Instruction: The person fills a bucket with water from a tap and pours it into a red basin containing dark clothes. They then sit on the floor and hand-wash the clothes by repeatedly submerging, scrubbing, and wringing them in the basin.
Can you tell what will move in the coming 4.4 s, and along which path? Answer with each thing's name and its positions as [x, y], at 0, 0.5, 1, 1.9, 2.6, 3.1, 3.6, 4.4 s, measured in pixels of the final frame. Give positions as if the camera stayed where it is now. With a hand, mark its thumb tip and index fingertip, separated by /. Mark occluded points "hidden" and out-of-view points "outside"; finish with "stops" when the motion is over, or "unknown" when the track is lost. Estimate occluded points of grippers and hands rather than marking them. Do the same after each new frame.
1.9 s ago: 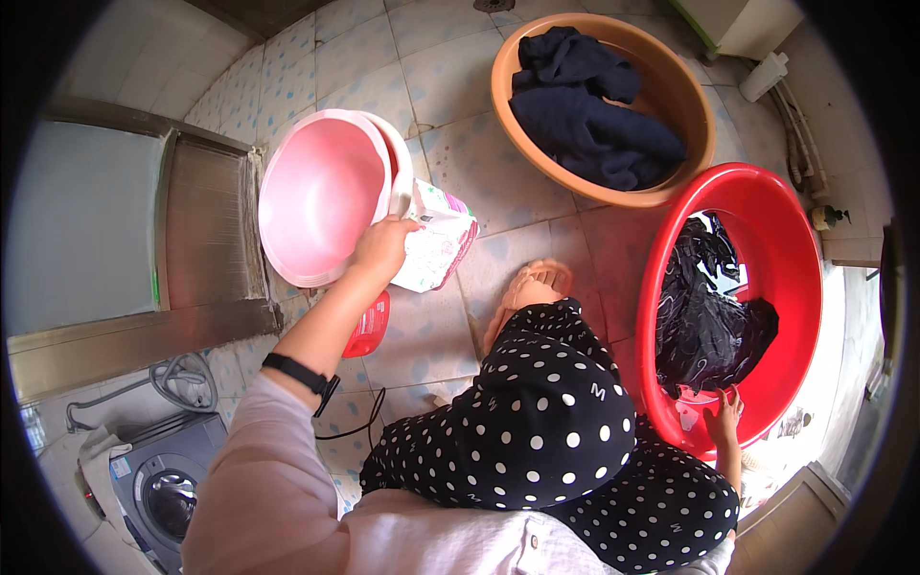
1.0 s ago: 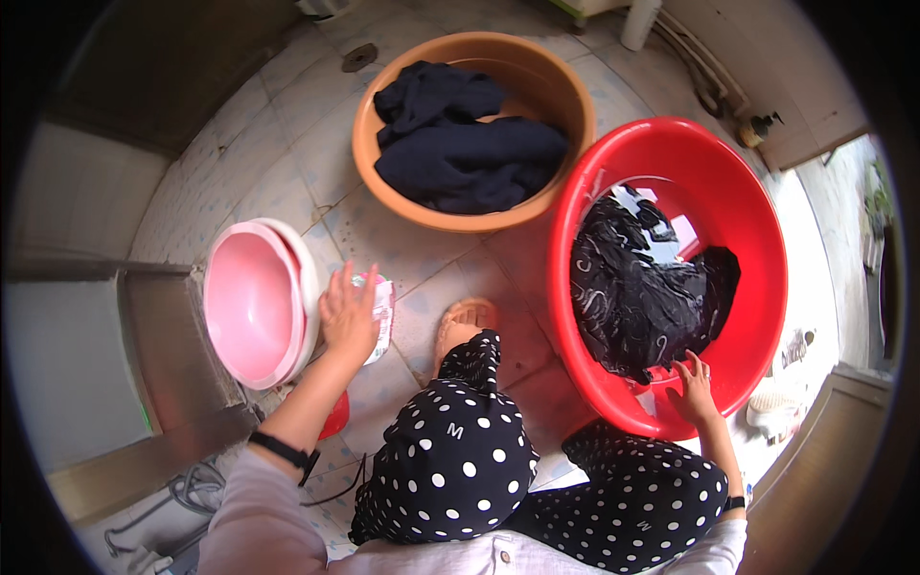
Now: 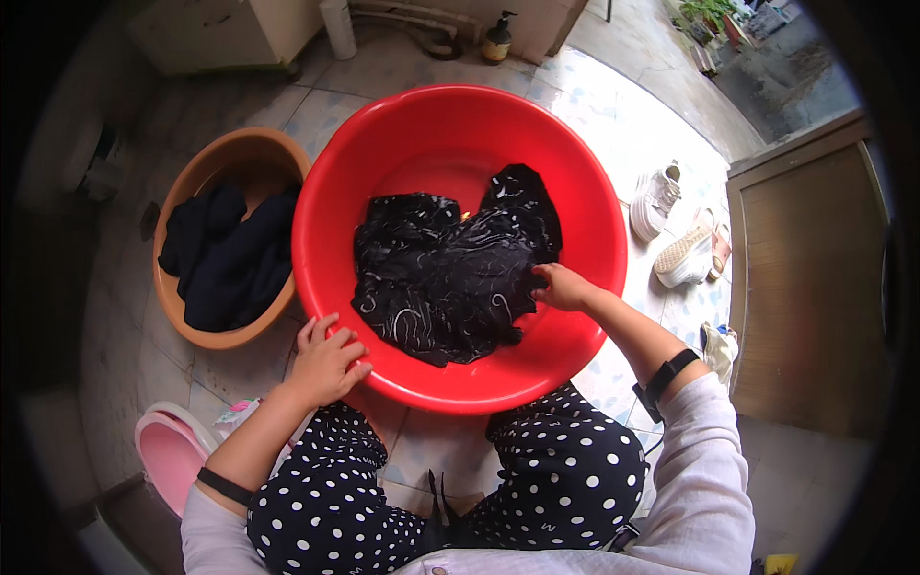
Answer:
white sneaker: [655, 201] [655, 201] [653, 199] [646, 222] [652, 215] [679, 258] [673, 268] [673, 268]
white sneaker: [686, 253] [686, 253] [686, 253] [695, 252] [690, 297] stops
black patterned garment: [515, 223] [515, 223] [515, 223] [515, 223] [515, 223] [515, 223] [498, 232] [497, 169]
black patterned garment: [428, 295] [428, 295] [419, 305] [419, 307] [421, 310] [431, 306] [427, 270] [434, 304]
left hand: [367, 370]/[362, 355] [349, 329]/[354, 325] [370, 320]/[373, 276] [370, 309]/[376, 274] [372, 305]/[378, 273] [391, 303]/[393, 281] [385, 252]/[369, 240] [400, 262]/[406, 224]
right hand: [534, 296]/[533, 270] [611, 218]/[618, 203] [642, 226]/[670, 221] [669, 246]/[684, 269] [619, 243]/[623, 220] [678, 247]/[684, 232] [490, 328]/[470, 307] [566, 146]/[557, 122]

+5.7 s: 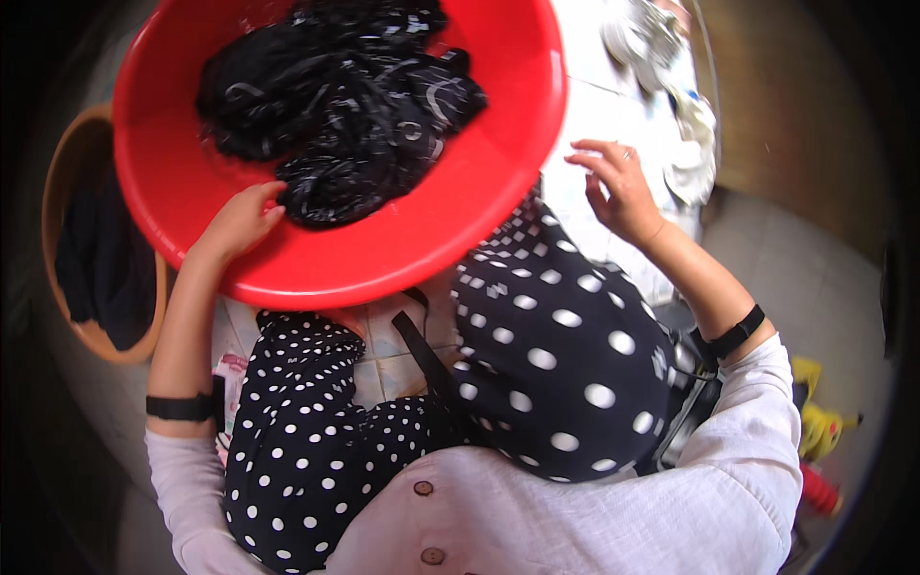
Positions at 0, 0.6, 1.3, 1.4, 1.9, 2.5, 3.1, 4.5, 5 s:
large red basin: [339, 108] [332, 91] [350, 159] [352, 154] [347, 108] [346, 102] [334, 110] stops
black patterned garment: [280, 79] [280, 79] [280, 79] [280, 79] [280, 79] [280, 79] [280, 79] [302, 89] [258, 82]
black patterned garment: [377, 144] [377, 144] [377, 144] [377, 144] [377, 144] [377, 144] [377, 144] [377, 144] [346, 143]
small wooden stool: hidden hidden [438, 373] [438, 367] [464, 387] [464, 387] [464, 387] hidden hidden
left hand: [278, 210]/[281, 184] [264, 233]/[262, 211] [265, 277]/[273, 261] [265, 273]/[269, 258] [275, 249]/[273, 229] [233, 240]/[158, 235] [201, 243]/[184, 231] [243, 91]/[265, 86] [296, 108]/[287, 59]
right hand: [599, 177]/[572, 159] [565, 420]/[559, 397] [596, 366]/[587, 353] [604, 353]/[594, 340] [615, 157]/[595, 138] [503, 91]/[484, 75] [452, 74]/[424, 37] [307, 14]/[325, 9] [386, 227]/[326, 208]

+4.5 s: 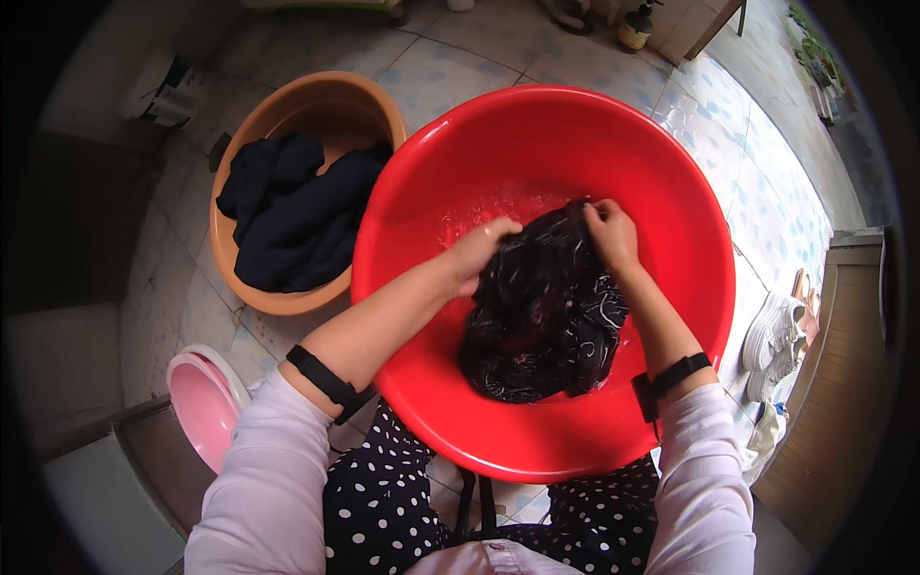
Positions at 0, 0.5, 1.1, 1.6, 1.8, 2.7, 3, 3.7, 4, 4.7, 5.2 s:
black patterned garment: [546, 266] [514, 216] [545, 238] [590, 252] [583, 246] [555, 253] [547, 262] [569, 204] [545, 234] [548, 199] [536, 220]
black patterned garment: [535, 359] [545, 331] [530, 349] [519, 352] [538, 353] [542, 352] [526, 351] [531, 349] [524, 358] [572, 344] [572, 344]
left hand: [514, 234]/[530, 246] [524, 262]/[545, 218] [534, 309]/[543, 286] [505, 354]/[478, 348] [494, 359]/[473, 344] [555, 376]/[541, 374] [549, 388]/[529, 393] [549, 326]/[551, 299] [530, 383]/[531, 364] [528, 183]/[555, 202] [503, 218]/[478, 195]
right hand: [586, 204]/[595, 205] [515, 394]/[487, 347] [560, 339]/[562, 292] [576, 283]/[594, 252] [579, 302]/[568, 276] [590, 213]/[592, 208] [546, 303]/[549, 273] [575, 241]/[600, 206] [596, 251]/[583, 229] [520, 219]/[534, 218] [552, 236]/[578, 220]

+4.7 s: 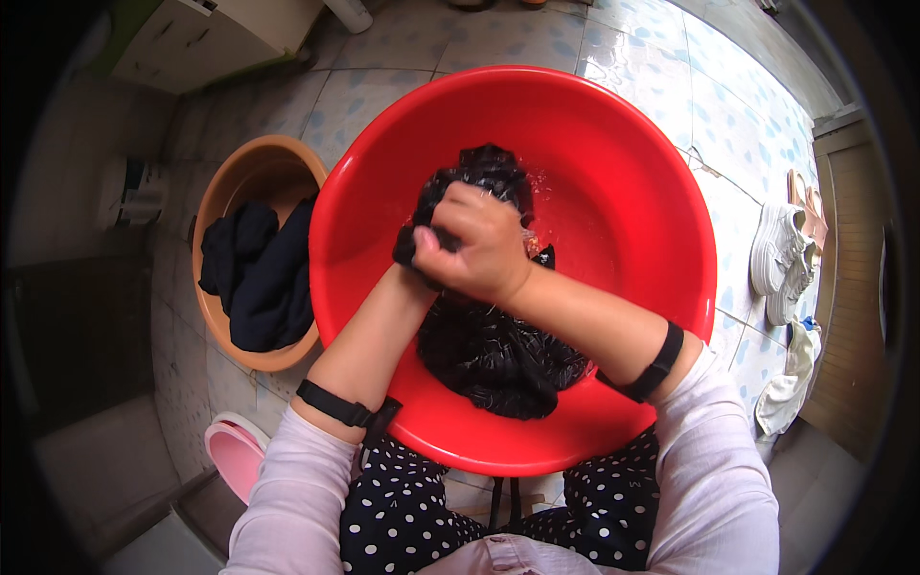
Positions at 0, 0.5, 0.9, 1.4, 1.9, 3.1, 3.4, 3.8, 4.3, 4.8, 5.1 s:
black patterned garment: [467, 194] [486, 211] [477, 238] [455, 222] [484, 212] [458, 214] [490, 205] [489, 218] [463, 240] [480, 216] [489, 188]
left hand: [447, 184]/[480, 193] [449, 221]/[422, 205] [445, 223]/[451, 237] [446, 193]/[478, 197] [470, 236]/[451, 193] [439, 187]/[470, 186] [435, 193]/[423, 181] [473, 275]/[473, 235] [429, 204]/[461, 215] [469, 195]/[494, 198] [443, 197]/[415, 169]
right hand: [430, 230]/[446, 223] [504, 223]/[530, 196] [491, 238]/[500, 214] [441, 199]/[451, 181] [517, 235]/[530, 201] [479, 188]/[493, 164] [540, 167]/[568, 148] [521, 257]/[513, 224] [426, 277]/[433, 273] [494, 154]/[506, 157] [530, 175]/[550, 165]

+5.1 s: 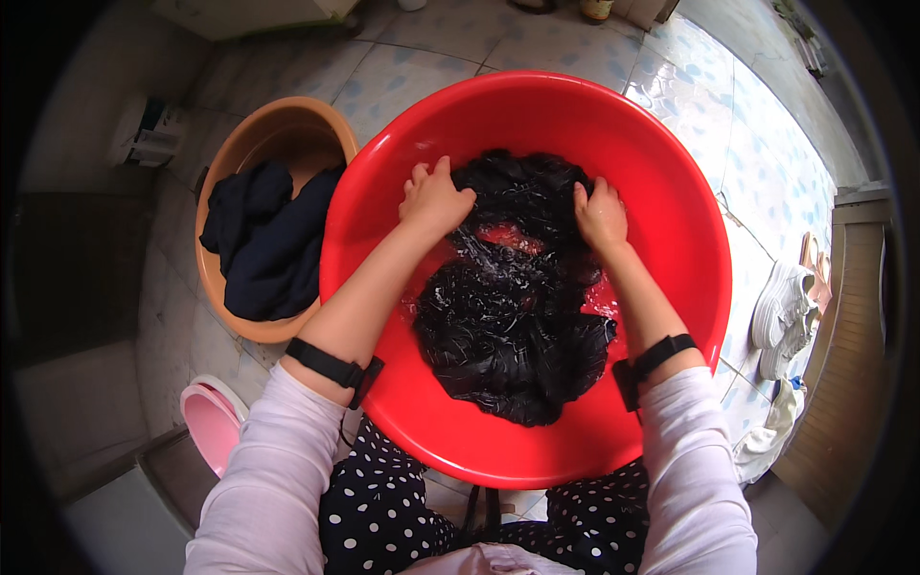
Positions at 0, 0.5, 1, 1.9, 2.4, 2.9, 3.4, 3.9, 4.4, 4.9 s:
black patterned garment: [520, 194] [531, 213] [503, 230] [522, 233] [559, 210] [592, 183] [575, 186] [530, 237] [506, 264] [494, 269]
left hand: [473, 194]/[448, 160] [492, 210]/[472, 209] [505, 202]/[529, 214] [489, 243]/[486, 234] [478, 180]/[554, 190] [499, 160]/[579, 217] [469, 121]/[633, 158] [398, 200]/[526, 213] [421, 212]/[530, 248] [427, 308]/[456, 323]
right hand: [564, 189]/[584, 183] [548, 238]/[561, 218] [476, 228]/[492, 234] [566, 244]/[584, 213] [664, 145]/[595, 145] [776, 102]/[680, 74] unknown

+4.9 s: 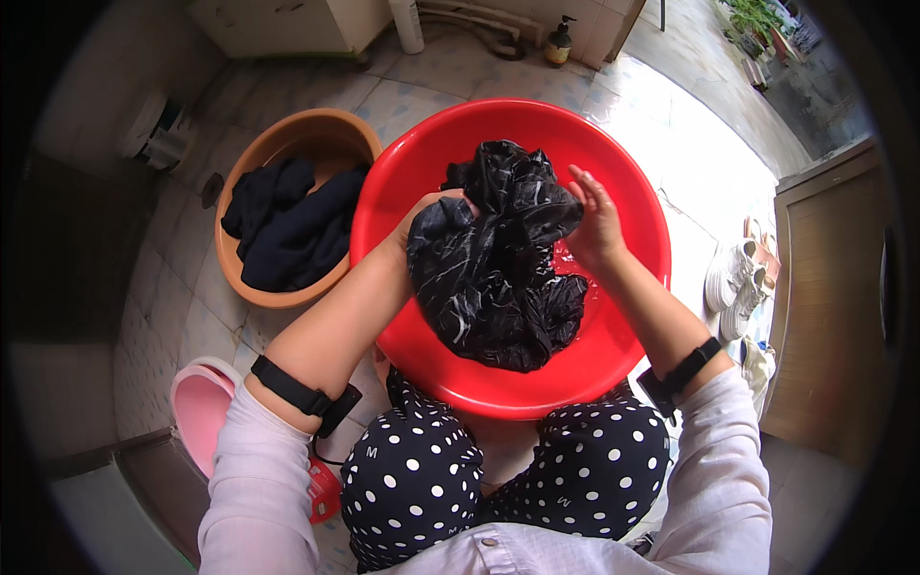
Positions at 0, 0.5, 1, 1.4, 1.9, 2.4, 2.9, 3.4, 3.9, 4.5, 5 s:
black patterned garment: [489, 223] [504, 229] [511, 213] [501, 240] [520, 269] [514, 237] [414, 203] [321, 165] stops
black patterned garment: [525, 323] [525, 323] [525, 323] [525, 323] [525, 323] [525, 323] [525, 323] [492, 301] [501, 313] [501, 251] [499, 233]
left hand: [464, 199]/[483, 205] [480, 212]/[492, 218] [499, 206]/[494, 194] [490, 210]/[510, 228] [503, 230]/[532, 254] [527, 268]/[516, 252] [360, 176]/[369, 148] [412, 175]/[381, 165] [462, 304]/[467, 299] [469, 260]/[478, 218] [462, 271]/[463, 245]
right hand: [581, 175]/[565, 169] [547, 152]/[506, 164] [509, 162]/[525, 156] [472, 313]/[468, 293] [591, 187]/[535, 186] [509, 205]/[515, 201] [546, 182]/[524, 189] [523, 282]/[540, 247] [533, 309]/[538, 302] [528, 280]/[535, 234] [552, 262]/[565, 226]

